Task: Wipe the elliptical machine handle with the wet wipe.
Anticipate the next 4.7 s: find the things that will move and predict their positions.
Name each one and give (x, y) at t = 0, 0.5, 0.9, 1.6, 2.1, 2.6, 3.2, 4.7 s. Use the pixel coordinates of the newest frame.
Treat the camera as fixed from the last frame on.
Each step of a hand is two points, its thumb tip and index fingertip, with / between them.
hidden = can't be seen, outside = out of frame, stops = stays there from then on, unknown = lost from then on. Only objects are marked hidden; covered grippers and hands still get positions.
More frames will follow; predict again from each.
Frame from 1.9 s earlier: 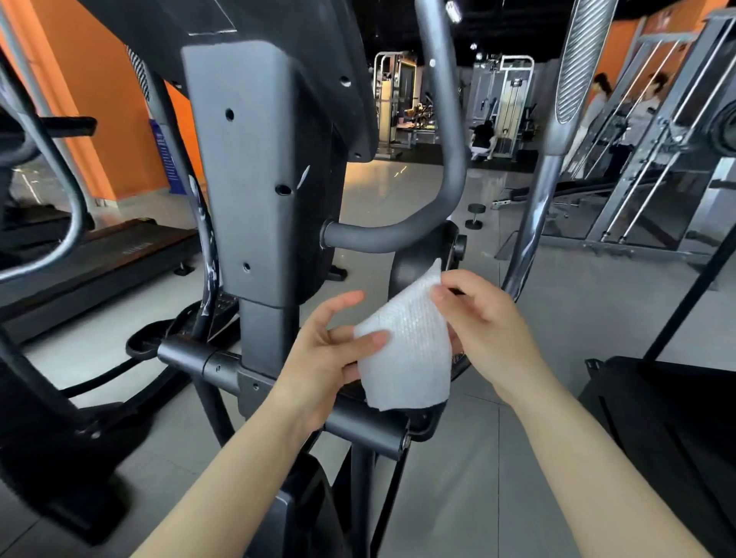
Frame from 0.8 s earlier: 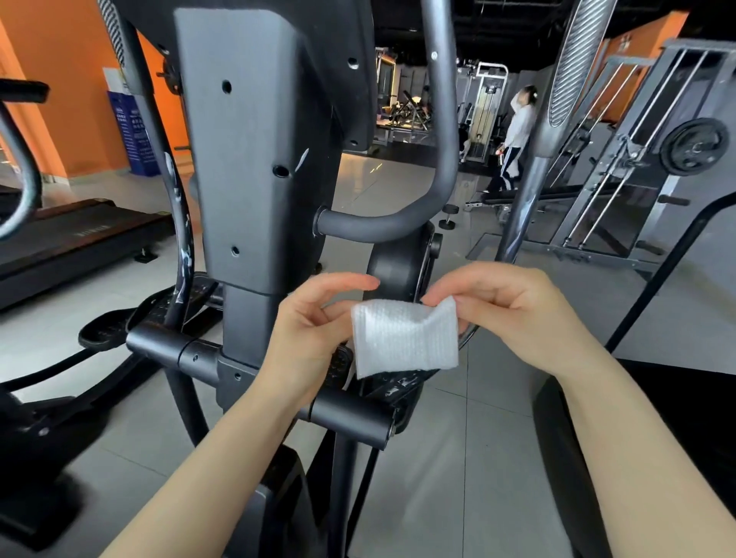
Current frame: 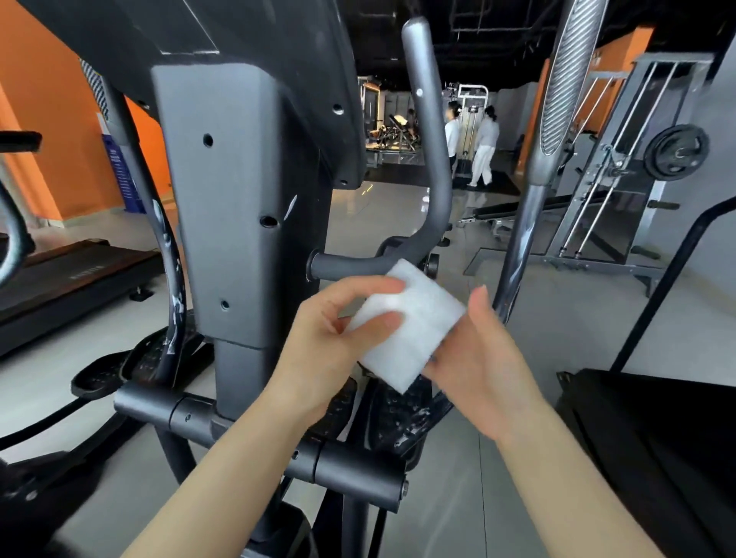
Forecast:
white wet wipe: (408, 323) (453, 143) (413, 34) (434, 181) (436, 145) (439, 163) (435, 185) (320, 255)
left hand: (407, 322)/(406, 296) (382, 179)/(380, 142) (320, 182)/(312, 138) (319, 189)/(316, 137) (320, 187)/(314, 140) (322, 189)/(316, 145) (320, 189)/(312, 145) (275, 233)/(290, 199)
right hand: (455, 288)/(397, 290) (462, 132)/(459, 125) (424, 77)/(406, 77) (448, 181)/(428, 190) (451, 156)/(427, 130) (448, 173)/(436, 158) (445, 204)/(427, 198) (338, 256)/(318, 262)

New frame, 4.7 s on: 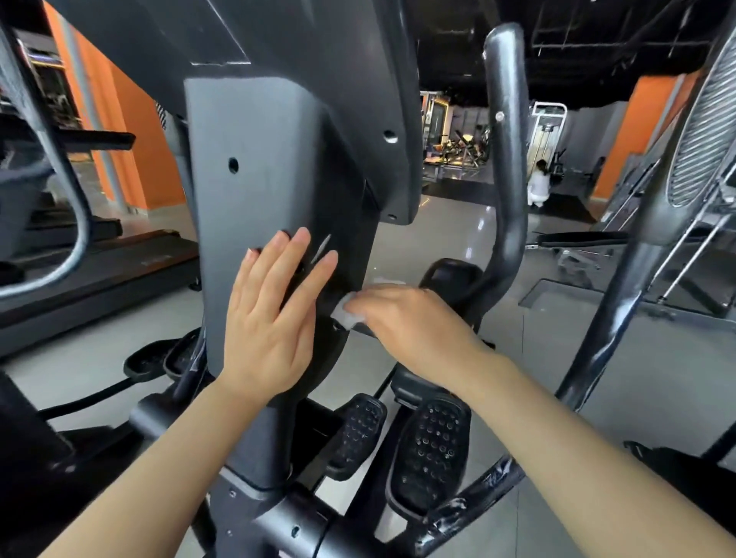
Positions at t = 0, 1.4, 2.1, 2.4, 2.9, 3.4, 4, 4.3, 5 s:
white wet wipe: (351, 308) (516, 301) (469, 334) (530, 251) (448, 322) (517, 71) (560, 107) (522, 86) (521, 92)
left hand: (297, 284)/(320, 244) (372, 354)/(403, 310) (426, 314)/(425, 260) (424, 315)/(427, 259) (428, 316)/(415, 249) (373, 195)/(403, 131) (383, 202)/(412, 138) (383, 196)/(413, 137) (378, 196)/(408, 137)
right hand: (372, 313)/(348, 316) (535, 323)/(503, 302) (468, 364)/(453, 324) (520, 273)/(516, 248) (453, 353)/(436, 321) (526, 111)/(518, 72) (573, 139)/(550, 111) (524, 131)/(525, 82) (532, 135)/(513, 105)

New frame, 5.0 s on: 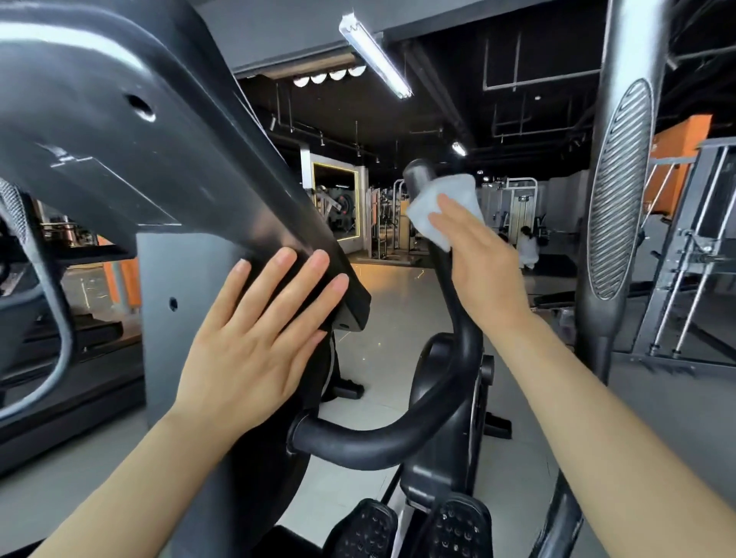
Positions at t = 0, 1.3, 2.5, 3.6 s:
white wet wipe: (443, 207) (318, 440) (403, 470) outside
left hand: (311, 319)/(330, 267) (248, 459)/(247, 399) (248, 462)/(241, 402) outside
right hand: (460, 242)/(440, 217) (333, 477)/(308, 464) (408, 511)/(389, 464) outside

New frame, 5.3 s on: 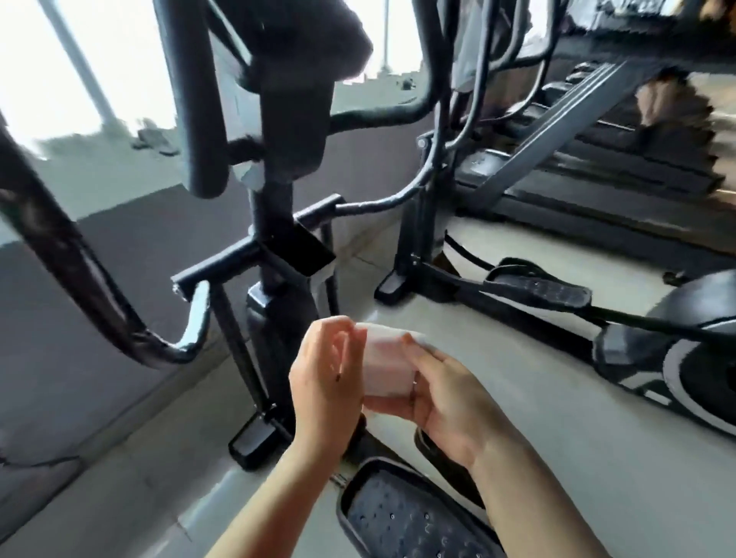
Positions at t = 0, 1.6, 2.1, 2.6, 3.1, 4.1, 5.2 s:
white wet wipe: (386, 361) outside outside outside (187, 131) (211, 158) (250, 139)
left hand: (362, 325)/(359, 331) (141, 106)/(159, 82) unknown
right hand: (403, 334)/(374, 341) outside unknown

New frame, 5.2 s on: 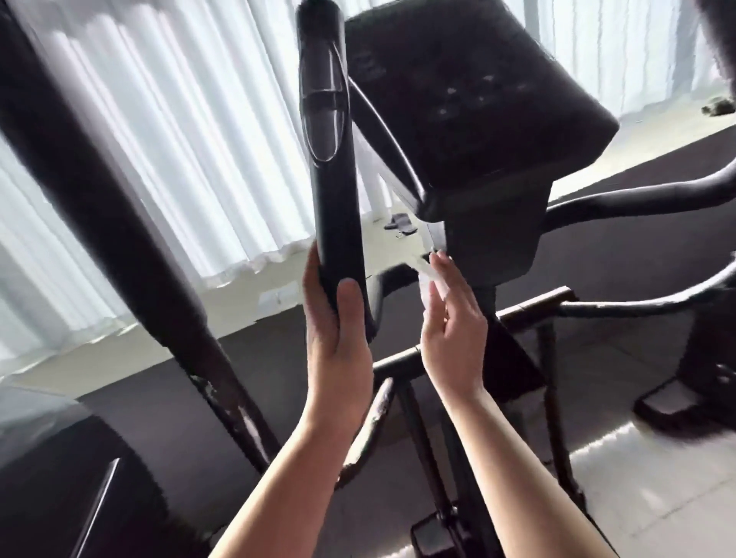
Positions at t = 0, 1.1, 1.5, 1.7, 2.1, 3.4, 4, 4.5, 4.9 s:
white wet wipe: (427, 272) (382, 277) (422, 308) (396, 272) (382, 324) (430, 406) (322, 499) (123, 413) (28, 100)
left hand: (349, 277)/(333, 233) (358, 275)/(334, 245) (382, 274)/(338, 242) (374, 279)/(336, 241) (339, 288)/(334, 248) (268, 419)/(286, 354) (302, 438)/(290, 451) outside outside
right hand: (434, 284)/(433, 257) (386, 283)/(366, 273) (434, 298)/(403, 286) (410, 279)/(399, 258) (393, 327)/(376, 301) (424, 370)/(409, 346) (290, 497)/(293, 445) (159, 377)/(177, 345) (48, 177)/(55, 135)

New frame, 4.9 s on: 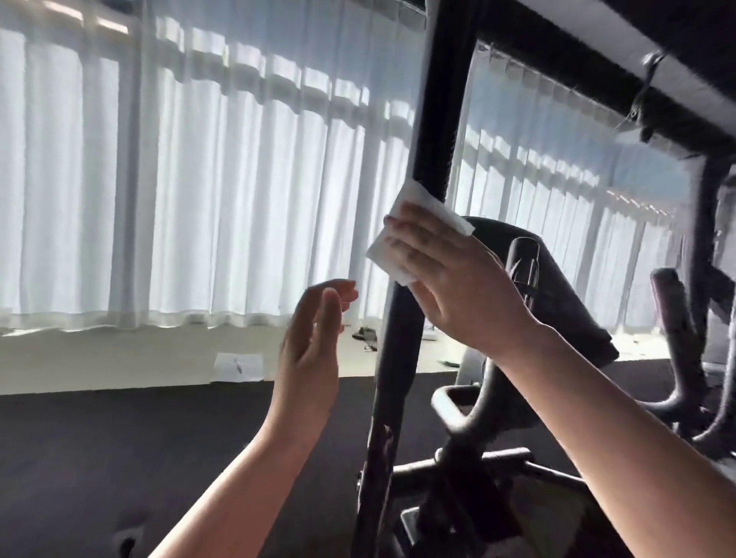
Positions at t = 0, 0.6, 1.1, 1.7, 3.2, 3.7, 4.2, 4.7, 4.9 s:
white wet wipe: (412, 230) (405, 205) (389, 372) (402, 404) (444, 16) outside outside (441, 138) (451, 185)
left hand: (330, 291)/(359, 285) (307, 316)/(340, 294) (305, 331)/(347, 315) (320, 350)/(365, 338) (414, 157)/(399, 113) (409, 118)/(405, 65) (416, 142)/(428, 98) (384, 103)/(403, 83) (402, 138)/(423, 124)
right hand: (399, 271)/(392, 243) (407, 233)/(401, 217) (406, 374)/(377, 374) (416, 417)/(381, 389) (437, 61)/(420, 51) outside outside (439, 168)/(431, 132) (458, 203)/(441, 171)

